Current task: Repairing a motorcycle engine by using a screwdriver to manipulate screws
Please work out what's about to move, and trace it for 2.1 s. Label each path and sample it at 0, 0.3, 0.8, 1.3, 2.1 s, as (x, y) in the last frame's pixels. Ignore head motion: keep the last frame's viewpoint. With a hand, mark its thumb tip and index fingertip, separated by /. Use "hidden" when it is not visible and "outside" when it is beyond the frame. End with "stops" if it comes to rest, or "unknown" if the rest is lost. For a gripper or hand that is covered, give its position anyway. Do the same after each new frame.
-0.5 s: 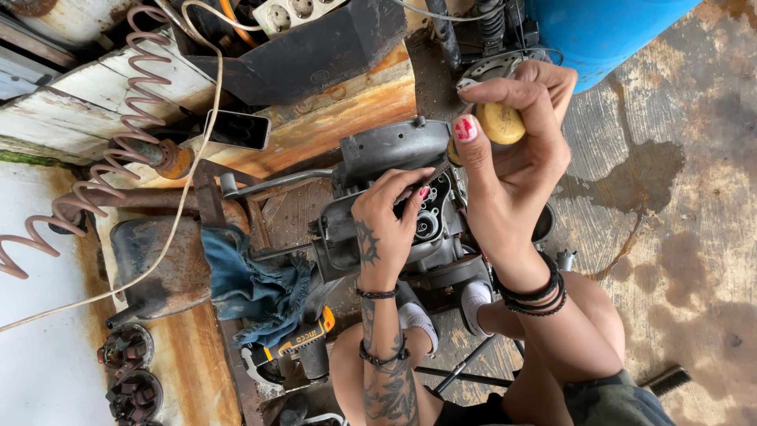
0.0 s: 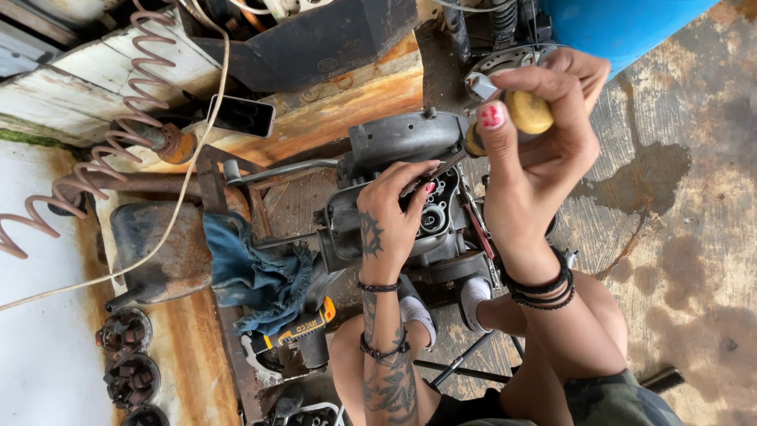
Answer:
yellow-handled screwdriver: (480, 138) (474, 140) (469, 144) (463, 147) (485, 143)
right hand: (491, 103)/(496, 82) (494, 104)/(496, 87) (490, 107)/(491, 93) (484, 111)/(487, 101) (517, 110)/(524, 91)

